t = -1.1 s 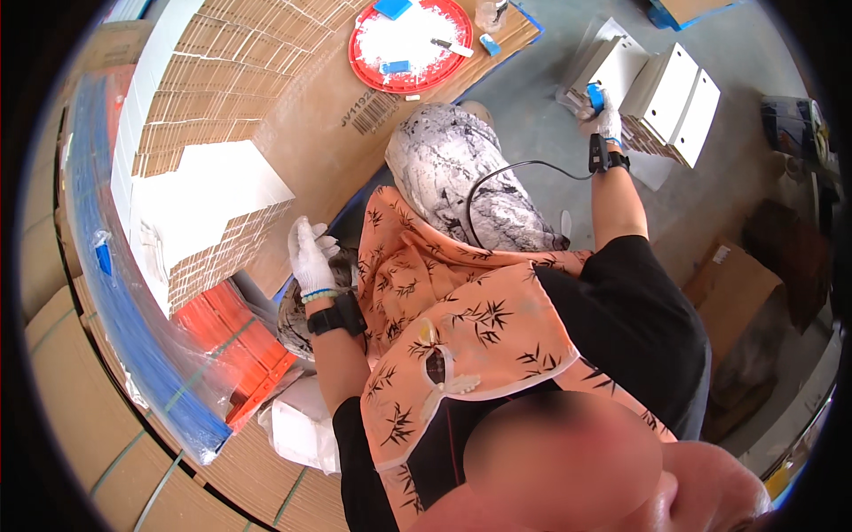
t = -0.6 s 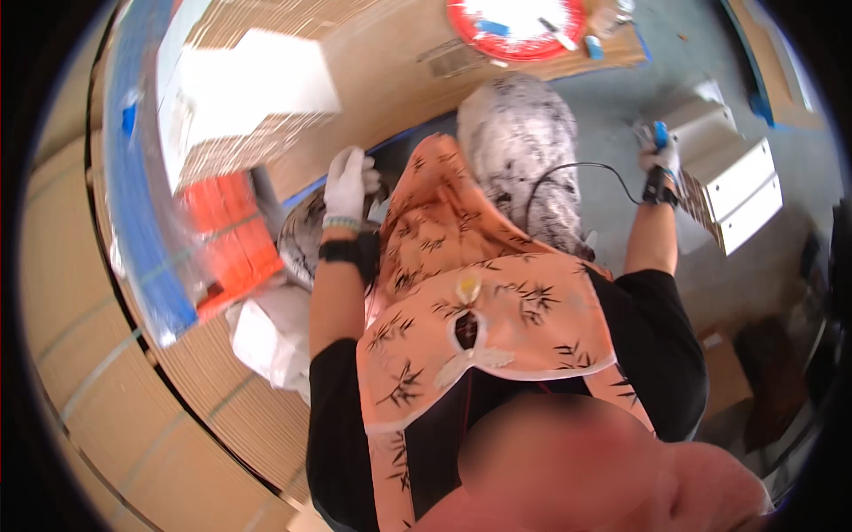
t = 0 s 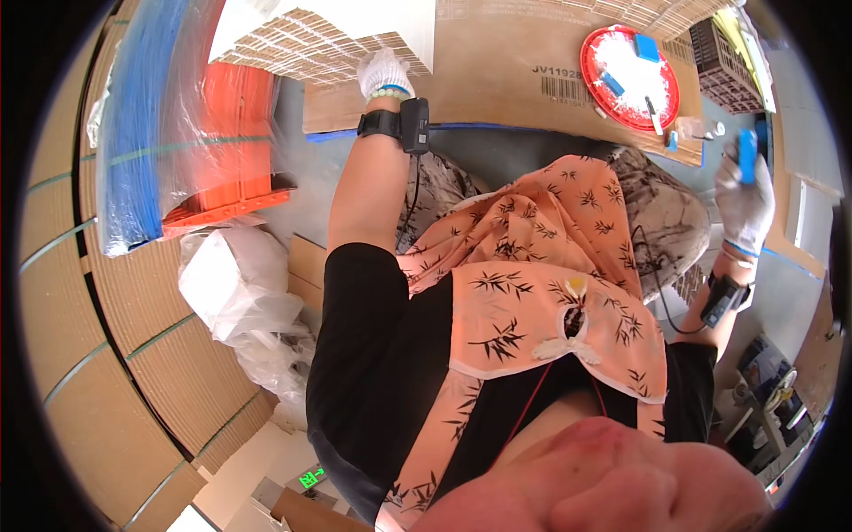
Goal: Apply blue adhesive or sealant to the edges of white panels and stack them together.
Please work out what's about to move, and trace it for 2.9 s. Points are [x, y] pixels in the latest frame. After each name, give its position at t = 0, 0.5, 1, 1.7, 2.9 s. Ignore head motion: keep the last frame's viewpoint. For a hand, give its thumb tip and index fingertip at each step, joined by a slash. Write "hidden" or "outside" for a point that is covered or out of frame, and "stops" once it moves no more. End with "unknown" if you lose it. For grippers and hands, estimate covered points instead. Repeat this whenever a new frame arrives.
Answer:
small blue applicator block: [747, 156] [556, 49] [507, 55] [590, 158] [675, 112]
long white panel: [415, 24] [415, 24] outside [511, 32] [587, 100]
left hand: [386, 55]/[391, 51] [432, 43]/[392, 30] [435, 41]/[422, 39] [457, 2]/[517, 3] [575, 99]/[622, 115]
right hand: [754, 156]/[730, 131] [556, 36]/[547, 36] [476, 24]/[493, 38] [555, 130]/[560, 131] [672, 53]/[653, 36]

